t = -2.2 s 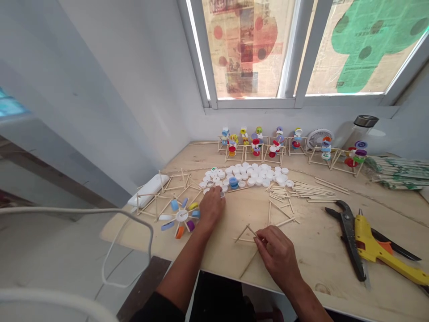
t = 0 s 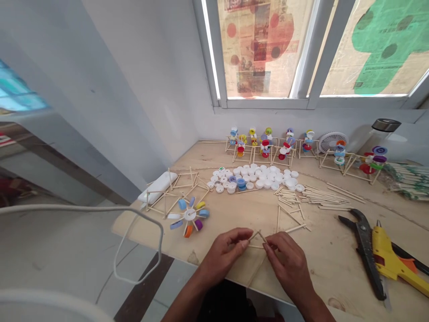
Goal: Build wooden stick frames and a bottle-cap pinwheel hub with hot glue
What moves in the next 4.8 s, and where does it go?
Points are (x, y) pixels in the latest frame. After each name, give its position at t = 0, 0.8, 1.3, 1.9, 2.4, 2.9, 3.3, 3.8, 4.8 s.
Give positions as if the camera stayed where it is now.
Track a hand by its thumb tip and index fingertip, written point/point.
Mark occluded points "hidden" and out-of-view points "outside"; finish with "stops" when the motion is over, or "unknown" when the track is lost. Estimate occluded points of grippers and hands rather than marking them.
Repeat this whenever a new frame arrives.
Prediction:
small wooden stick triangle: (257, 241) (227, 229) (219, 225) (218, 225) (219, 223) (221, 222) (221, 222) (222, 223) (223, 225)
left hand: (248, 243)/(256, 237) (226, 229)/(232, 231) (213, 222)/(220, 227) (212, 222)/(219, 228) (213, 220)/(220, 226) (214, 219)/(221, 226) (214, 218)/(222, 226) (215, 219)/(223, 226) (218, 222)/(224, 230)
right hand: (268, 246)/(264, 248) (224, 187)/(224, 186) (213, 184)/(217, 178) (232, 173)/(235, 169) (236, 171)/(237, 168) (224, 174)/(229, 173) (230, 169)/(231, 170) (227, 173)/(228, 170) (226, 176)/(227, 171)

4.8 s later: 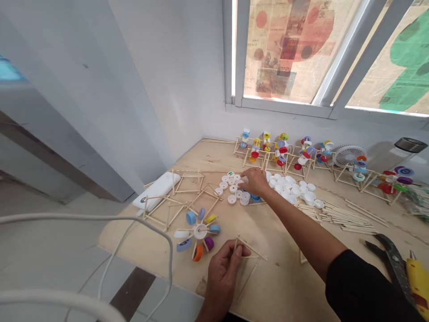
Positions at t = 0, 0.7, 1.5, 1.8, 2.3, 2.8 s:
left hand: (243, 248)/(247, 256) (245, 249)/(249, 255) (246, 254)/(248, 247) (248, 256)/(250, 247) (251, 258)/(251, 250) (253, 258)/(252, 249)
right hand: (240, 184)/(241, 178) (276, 189)/(272, 191) (282, 283)/(273, 275) (281, 284)/(271, 277) (282, 288)/(273, 280) (283, 289)/(272, 280)

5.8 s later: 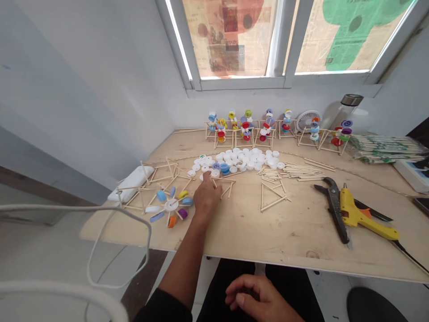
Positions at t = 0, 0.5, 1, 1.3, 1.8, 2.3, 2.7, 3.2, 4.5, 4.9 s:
small wooden stick triangle: (225, 188) (229, 193) (234, 202) (236, 201) (237, 201) (237, 200) (237, 193) stops
long wooden stick: (230, 218) (230, 218) (252, 209) (252, 208) (252, 208) (253, 203) (251, 193) (247, 198) stops
left hand: (218, 187)/(211, 174) (224, 192)/(218, 180) (234, 204)/(232, 192) (239, 205)/(236, 194) (238, 206)/(237, 194) (237, 205)/(238, 195) (238, 203)/(240, 188) (238, 203)/(242, 193) stops
right hand: (235, 298)/(226, 296) (267, 268)/(256, 263) (263, 223)/(260, 219) (260, 219)/(258, 217) (261, 215)/(261, 219) (267, 207)/(266, 211) (268, 195)/(268, 199) (281, 194)/(279, 194) (285, 199)/(280, 199) (284, 198)/(278, 199)

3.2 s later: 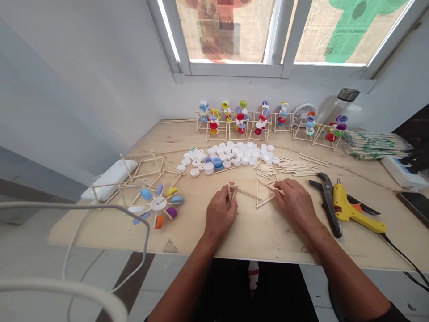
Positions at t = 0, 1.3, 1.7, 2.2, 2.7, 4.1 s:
wooden stick triangle: (265, 193) (263, 194) (263, 194) (262, 197) (256, 197) (271, 211)
left hand: (233, 201)/(237, 190) (232, 201)/(236, 190) (232, 201)/(235, 190) (231, 202)/(235, 191) (231, 202)/(235, 191) (228, 201)/(226, 191)
right hand: (277, 190)/(275, 190) (281, 195)/(276, 195) (280, 195)/(274, 195) (276, 196)/(271, 194) (265, 197)/(262, 188) (280, 207)/(276, 202)

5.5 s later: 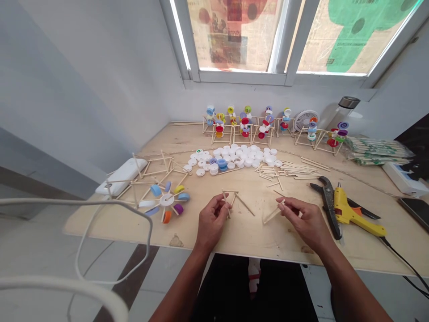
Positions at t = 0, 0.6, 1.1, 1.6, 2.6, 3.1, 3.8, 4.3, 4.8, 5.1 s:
small wooden stick triangle: (230, 199) (229, 200) (228, 201) (227, 200) (229, 199) (232, 199) (231, 198) (230, 198) (242, 199) (238, 198)
wooden stick triangle: (271, 211) (274, 205) (261, 197) (259, 194) (271, 203) (267, 204) stops
long wooden stick: (245, 205) (245, 205) (245, 205) (245, 205) (240, 201) (241, 203) (235, 209) (288, 195) (292, 194) (292, 196)
left hand: (229, 205)/(228, 196) (229, 206)/(228, 197) (229, 206)/(228, 197) (227, 205)/(226, 196) (229, 208)/(229, 199) (231, 208)/(232, 201) (231, 208)/(232, 201) (230, 208)/(231, 202) (243, 209)/(246, 202) (239, 207)/(241, 200)
right hand: (280, 206)/(276, 205) (277, 198)/(280, 206) (279, 200)/(279, 208) (268, 204)/(264, 205) (245, 204)/(247, 207) (246, 205)/(248, 209) (244, 214)/(245, 222) (297, 202)/(296, 206) (301, 199)/(301, 204) (286, 202)/(285, 203)

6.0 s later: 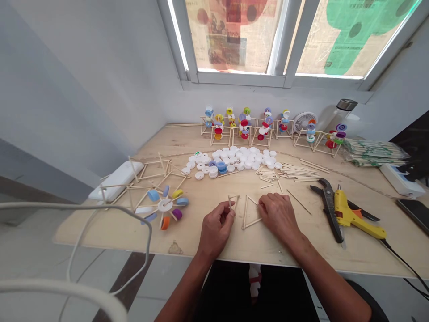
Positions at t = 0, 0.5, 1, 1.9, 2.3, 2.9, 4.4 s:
small wooden stick triangle: (233, 202) (232, 202) (231, 203) (232, 205) (224, 205) stops
thin wooden stick: (229, 174) (229, 174) (229, 174) (228, 177) (237, 183) (255, 204) (256, 204)
left hand: (234, 213)/(235, 205) (234, 214)/(235, 206) (232, 214)/(235, 206) (231, 212)/(227, 197) (225, 210)/(210, 191) (223, 209)/(212, 191) (224, 224)/(227, 204)
right hand: (263, 203)/(262, 207) (270, 188)/(268, 190) (239, 176)/(237, 176) (237, 178)/(236, 179) (249, 188)/(245, 189) (265, 215)/(261, 217) (267, 218)/(262, 219)

